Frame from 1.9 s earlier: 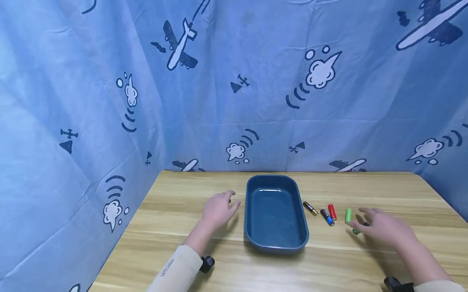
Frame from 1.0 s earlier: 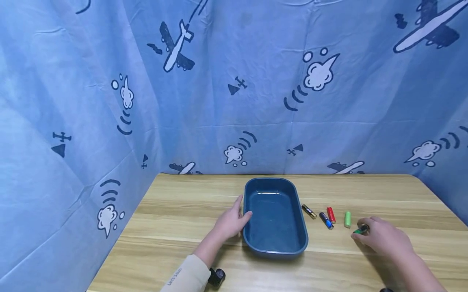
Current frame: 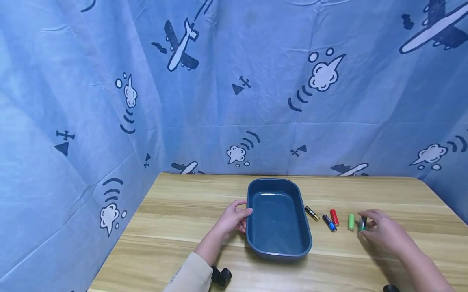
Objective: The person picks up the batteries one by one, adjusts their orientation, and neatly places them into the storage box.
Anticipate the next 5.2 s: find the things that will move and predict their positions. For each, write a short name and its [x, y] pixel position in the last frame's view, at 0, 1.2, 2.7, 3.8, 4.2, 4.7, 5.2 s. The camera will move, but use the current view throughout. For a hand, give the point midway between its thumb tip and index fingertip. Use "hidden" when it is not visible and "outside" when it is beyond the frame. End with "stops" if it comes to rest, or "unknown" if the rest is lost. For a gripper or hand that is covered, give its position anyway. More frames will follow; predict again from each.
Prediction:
black and green battery: [363, 224] [349, 208] [312, 189] [292, 180] [285, 179] [278, 180] [269, 184]
right hand: [367, 223] [355, 209] [319, 187] [300, 179] [293, 178] [285, 179] [277, 183]

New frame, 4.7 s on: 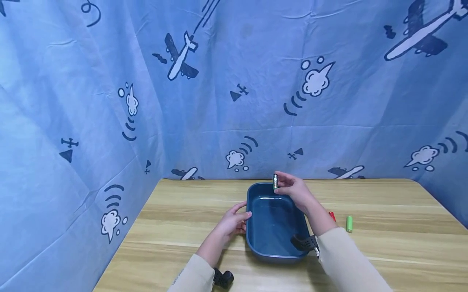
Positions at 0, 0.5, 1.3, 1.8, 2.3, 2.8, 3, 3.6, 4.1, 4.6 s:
black and green battery: [276, 182] [267, 186] [258, 194] [256, 207] stops
right hand: [283, 181] [275, 185] [266, 194] [263, 206] [262, 208] [262, 207] [262, 207] [263, 207] [273, 196] [297, 186]

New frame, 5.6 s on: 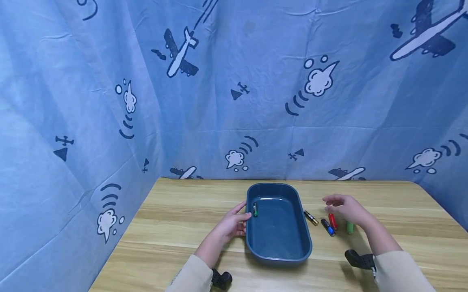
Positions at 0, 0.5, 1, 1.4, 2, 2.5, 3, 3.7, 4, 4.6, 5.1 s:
light green battery: [350, 227] [350, 227] [350, 227] [350, 226] [350, 226] [351, 226] [352, 223] [350, 213] [346, 209] [337, 201] [330, 197]
right hand: [331, 204] [338, 209] [346, 217] [350, 223] [354, 226] [355, 226] [356, 224] [357, 214] [352, 210] [342, 201] [335, 197]

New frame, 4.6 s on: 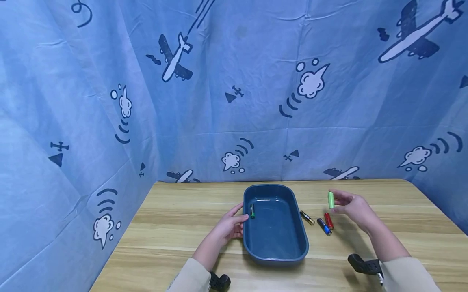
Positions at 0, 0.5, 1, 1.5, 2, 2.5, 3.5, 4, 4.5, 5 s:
light green battery: [331, 200] [325, 196] [318, 194] [308, 190] [297, 186] [288, 186] [273, 190] [269, 191] [265, 193] [263, 197]
right hand: [336, 200] [330, 196] [323, 195] [314, 190] [303, 187] [294, 187] [280, 190] [276, 193] [272, 194] [269, 197]

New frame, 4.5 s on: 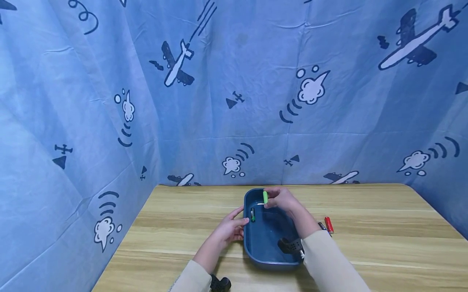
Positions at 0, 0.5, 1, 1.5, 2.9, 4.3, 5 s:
light green battery: [265, 197] [263, 201] [260, 204] [261, 208] [257, 213] stops
right hand: [272, 198] [270, 201] [267, 204] [267, 209] [264, 215] [304, 192] [323, 205]

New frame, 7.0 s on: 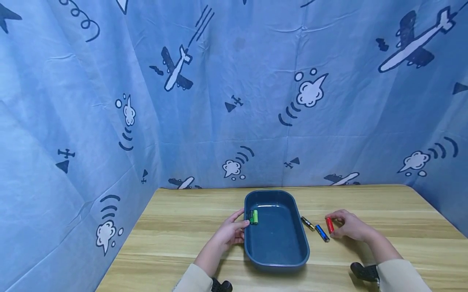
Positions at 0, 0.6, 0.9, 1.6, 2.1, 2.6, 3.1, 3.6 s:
red battery: [330, 225] [326, 214] [323, 212] [313, 201] [304, 197] [294, 196] [287, 197] [279, 198]
right hand: [336, 226] [333, 216] [330, 212] [320, 204] [310, 199] [300, 197] [293, 197] [285, 197]

